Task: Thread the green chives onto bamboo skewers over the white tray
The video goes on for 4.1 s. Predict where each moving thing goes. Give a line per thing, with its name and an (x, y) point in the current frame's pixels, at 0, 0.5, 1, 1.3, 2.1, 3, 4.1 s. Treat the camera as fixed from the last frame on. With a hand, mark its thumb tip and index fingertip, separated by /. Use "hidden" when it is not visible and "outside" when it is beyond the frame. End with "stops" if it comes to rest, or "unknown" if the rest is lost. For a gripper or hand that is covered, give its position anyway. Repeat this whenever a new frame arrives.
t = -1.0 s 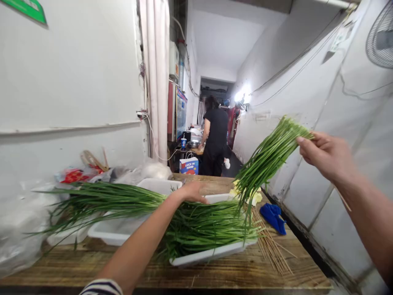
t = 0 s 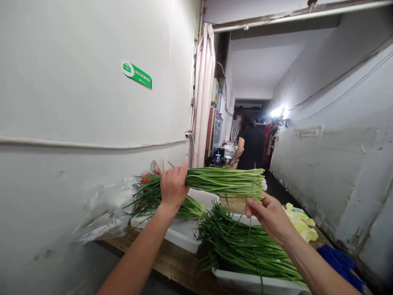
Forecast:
bunch of green chives: (212, 181) (224, 227) (236, 238) (236, 240) (244, 248) (246, 253) (243, 261)
bamboo skewer: (251, 215) (278, 290) outside outside outside outside outside
left hand: (186, 177)/(187, 164) (201, 226)/(204, 226) (261, 264)/(267, 235) (264, 246)/(263, 229) (263, 225)/(256, 229) (282, 245)/(270, 251) (277, 243)/(278, 245)
right hand: (248, 197)/(248, 198) (273, 271)/(266, 261) (284, 284)/(271, 284) (285, 279)/(272, 281) (282, 277)/(271, 281) (283, 272)/(275, 282) (287, 278)/outside

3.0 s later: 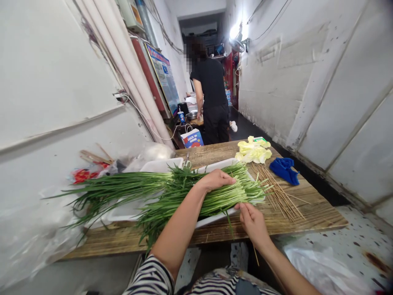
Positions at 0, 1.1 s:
bamboo skewer: (247, 219) (248, 228)
left hand: (238, 182)/(230, 188) (238, 178)/(239, 178)
right hand: (240, 202)/(236, 209) (242, 206)/(246, 218)

